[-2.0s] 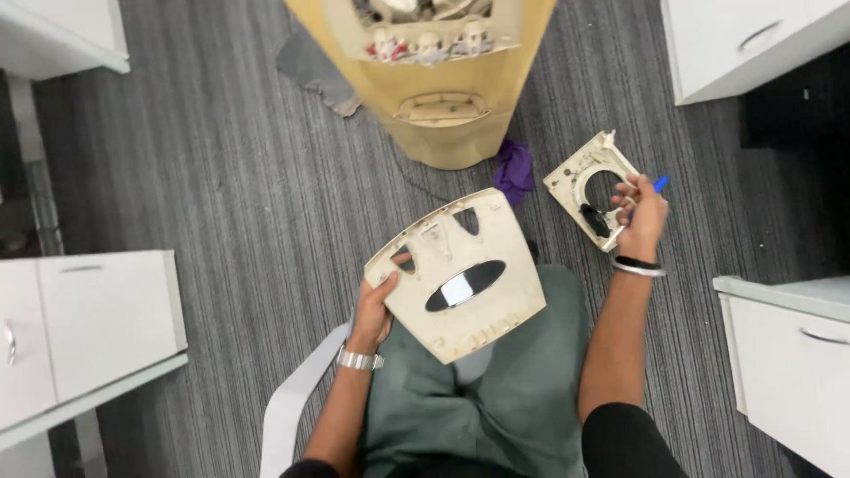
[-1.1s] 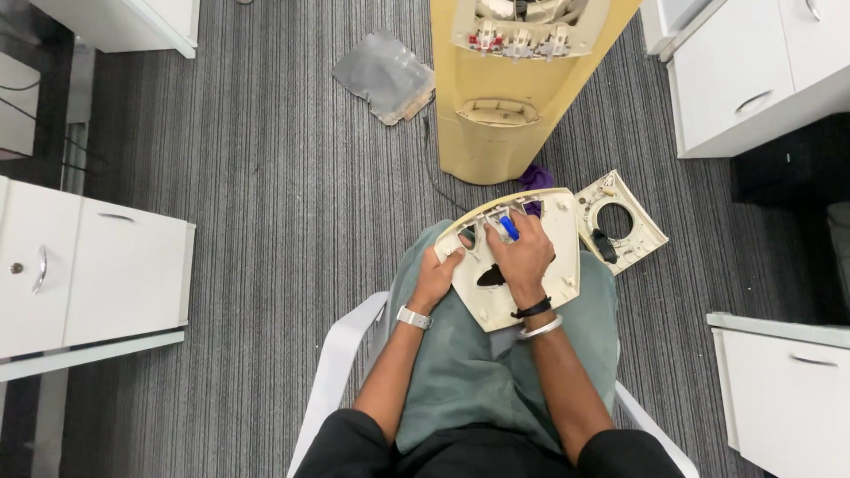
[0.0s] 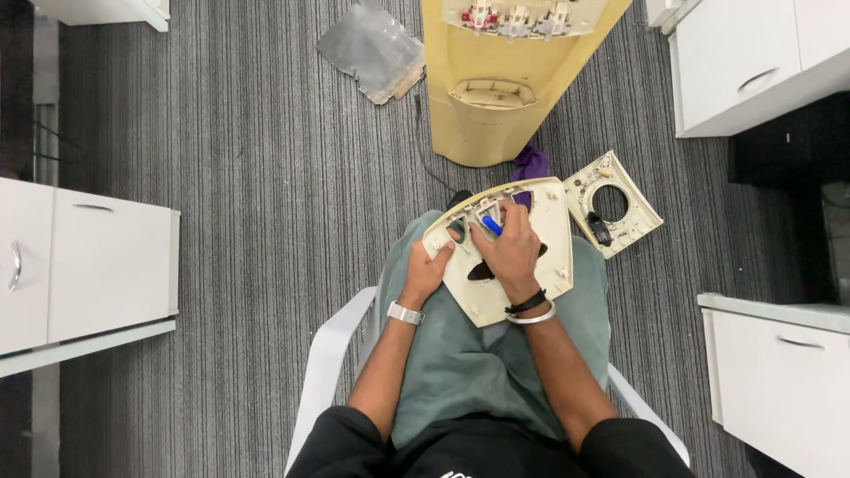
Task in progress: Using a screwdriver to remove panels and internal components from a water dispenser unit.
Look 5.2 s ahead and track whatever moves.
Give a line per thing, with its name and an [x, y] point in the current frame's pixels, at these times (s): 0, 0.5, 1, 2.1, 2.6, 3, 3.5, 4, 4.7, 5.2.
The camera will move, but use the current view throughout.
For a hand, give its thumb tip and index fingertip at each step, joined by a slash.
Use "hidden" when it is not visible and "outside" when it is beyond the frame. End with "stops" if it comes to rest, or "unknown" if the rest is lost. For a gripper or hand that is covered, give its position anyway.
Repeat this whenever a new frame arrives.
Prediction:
blue-handled screwdriver: [493, 227] [501, 224] [508, 232] [671, 215] [612, 216] [604, 218] [609, 215] [615, 212] [651, 198] [638, 198]
cream panel with oval window: [502, 252] [506, 259] [507, 259] [490, 230] [450, 259] [520, 222] [612, 173] [613, 153] [661, 144] [656, 142]
small yellowish tap button: [489, 212] [489, 217] [490, 218] [664, 183] [599, 210] [585, 180] stops
left hand: [453, 243]/[457, 238] [455, 243]/[460, 237] [455, 245]/[460, 237] [430, 250]/[430, 236] [409, 269]/[406, 256] unknown
right hand: [473, 225]/[498, 208] [485, 225]/[504, 206] [489, 236]/[505, 228] [659, 200]/[642, 201] [600, 212]/[590, 217] [591, 213]/[586, 217] [640, 220]/[611, 218] [603, 207]/[602, 208] [630, 191]/[651, 192] [619, 190]/[648, 184]

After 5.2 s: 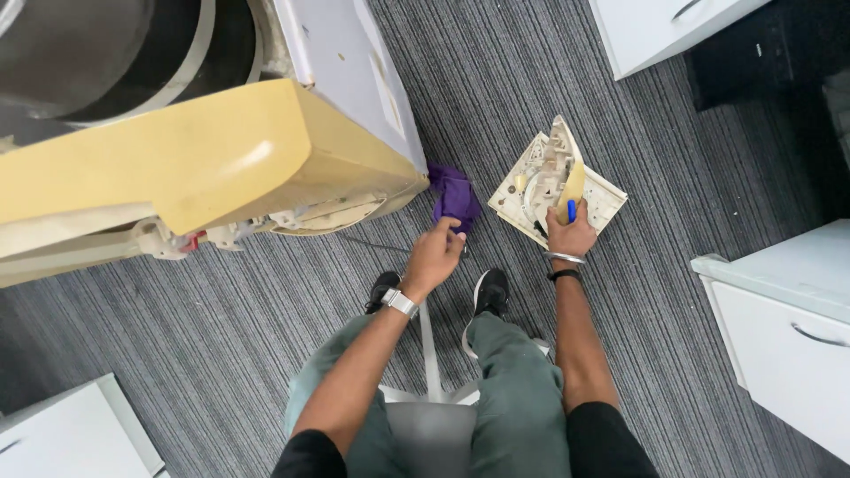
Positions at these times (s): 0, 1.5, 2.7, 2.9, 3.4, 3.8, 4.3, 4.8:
blue-handled screwdriver: [571, 212] [596, 261] [379, 125] [372, 129] [441, 102] [437, 135] [274, 101] outside
cream panel with oval window: [560, 173] [586, 228] [539, 352] stops
yellow water dispenser: [232, 146] [232, 146] [270, 83] [271, 89] [311, 97] [250, 124] [222, 150] [238, 144]
left hand: [461, 235]/[455, 223] [318, 242]/[289, 215] [243, 145]/[180, 141] [236, 157]/[186, 149] [312, 236]/[268, 236] outside outside/[73, 95] [163, 318]/[190, 261]
right hand: [547, 206]/[578, 191] [586, 241]/[580, 243] [341, 131]/[390, 83] [342, 131]/[384, 91] [406, 111]/[421, 63] [371, 92]/[386, 78] [206, 106]/[259, 128] outside

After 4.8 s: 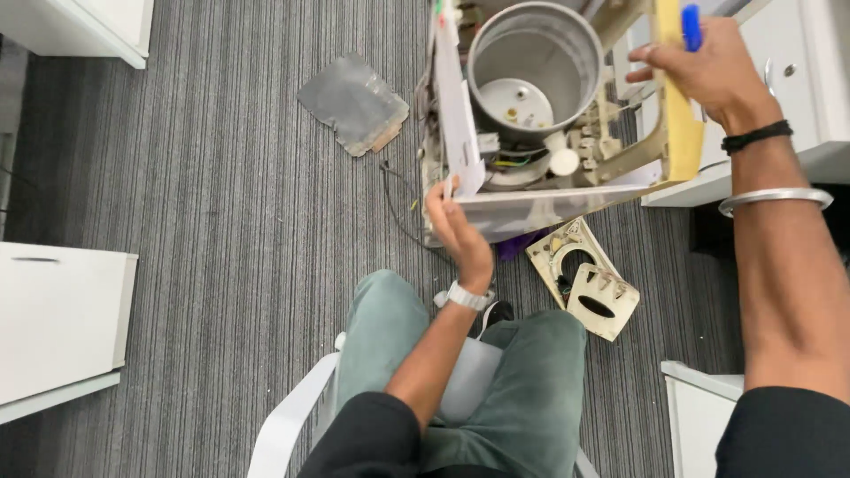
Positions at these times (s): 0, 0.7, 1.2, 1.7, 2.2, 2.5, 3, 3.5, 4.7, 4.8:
blue-handled screwdriver: [692, 32] [547, 65] [418, 270] [405, 331] [394, 346] [389, 308] [431, 204] hidden [534, 218] [535, 227]
yellow water dispenser: [545, 119] [478, 194] [420, 314] [426, 339] [408, 369] [390, 331] [408, 286] [439, 227] [486, 246] [464, 230]
left hand: [443, 201]/[449, 180] [518, 322]/[498, 304] [488, 391]/[490, 383] [536, 389]/[524, 378] outside/[465, 465] [462, 445]/[414, 419] [490, 384]/[486, 365] [433, 336]/[427, 336] unknown
right hand: [648, 51]/[645, 39] [528, 93]/[536, 70] [439, 269]/[433, 239] [437, 329]/[414, 305] [407, 327]/[406, 319] [397, 308]/[409, 280] [435, 252]/[446, 205] [477, 121]/[489, 115] [503, 210]/[483, 208] [512, 218]/[485, 219]

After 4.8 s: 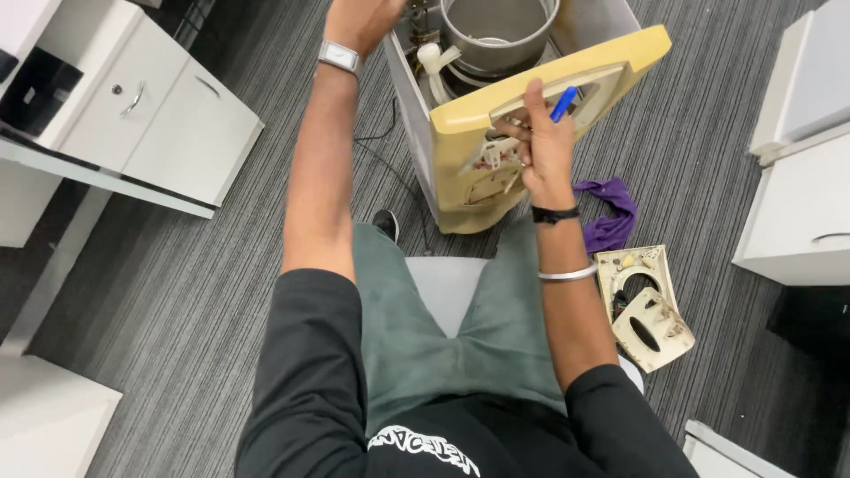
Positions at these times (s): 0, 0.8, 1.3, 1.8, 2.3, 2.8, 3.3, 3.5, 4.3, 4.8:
blue-handled screwdriver: [562, 106] [552, 201] [514, 209] [504, 207] [504, 208] [501, 206] [502, 210] [501, 208] [505, 214] [508, 212]
yellow water dispenser: [505, 106] [516, 90] stops
left hand: [380, 2]/[382, 6] [456, 207]/[456, 207] [493, 189]/[505, 188] [492, 186]/[503, 188] [495, 189]/[505, 191] [496, 190]/[505, 195] [492, 187]/[506, 192] [492, 188]/[507, 190] [503, 199]/[506, 198] [500, 198]/[504, 195]
right hand: [541, 82]/[524, 97] [583, 210]/[557, 198] [516, 219]/[517, 208] [512, 215]/[509, 210] [511, 218]/[507, 214] [513, 219]/[496, 233] [500, 219]/[496, 218] [501, 218]/[504, 210] [506, 216]/[511, 213] [508, 217]/[514, 219]

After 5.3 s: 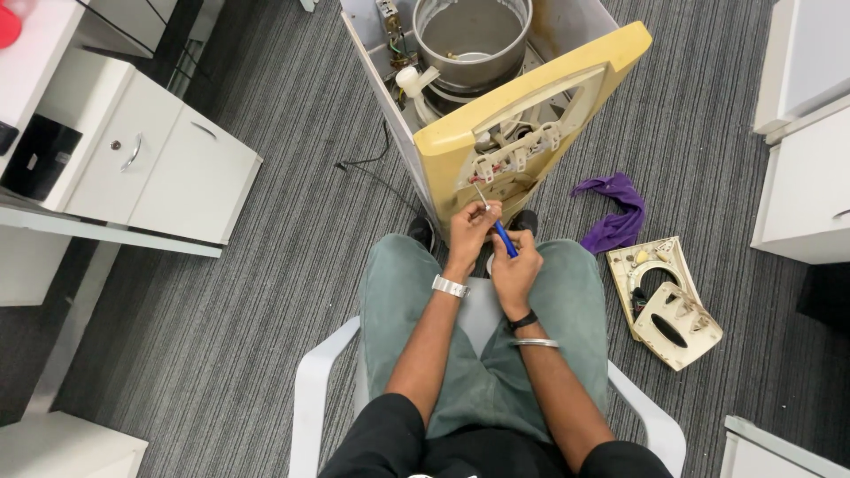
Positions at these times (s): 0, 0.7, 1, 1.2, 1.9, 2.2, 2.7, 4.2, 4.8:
left hand: [494, 210]/[498, 202] [476, 193]/[481, 189] [470, 185]/[480, 188] [468, 185]/[477, 185] [468, 184]/[475, 183] [470, 185]/[475, 183] [474, 183]/[479, 182] [453, 212]/[464, 207] [468, 207]/[471, 208]

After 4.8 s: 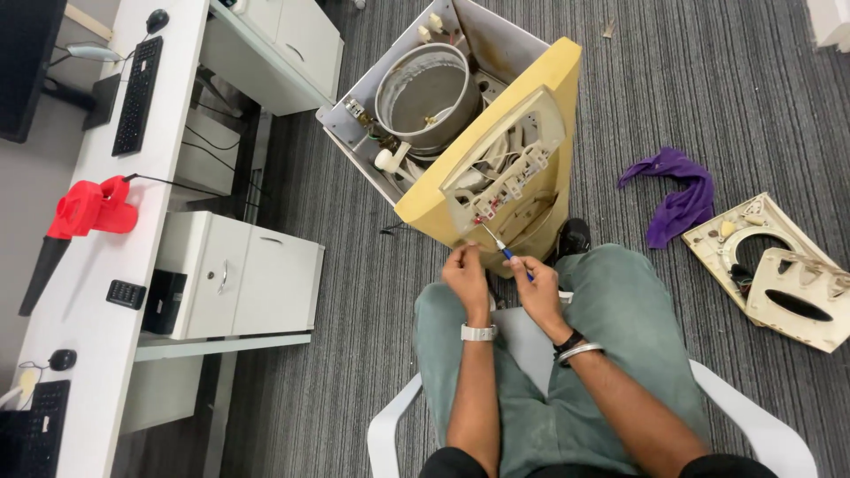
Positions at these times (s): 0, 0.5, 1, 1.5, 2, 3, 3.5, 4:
left hand: [475, 244]/[479, 244] [437, 175]/[415, 171] [427, 164]/[423, 179] [421, 168]/[419, 187] [420, 168]/[418, 188] stops

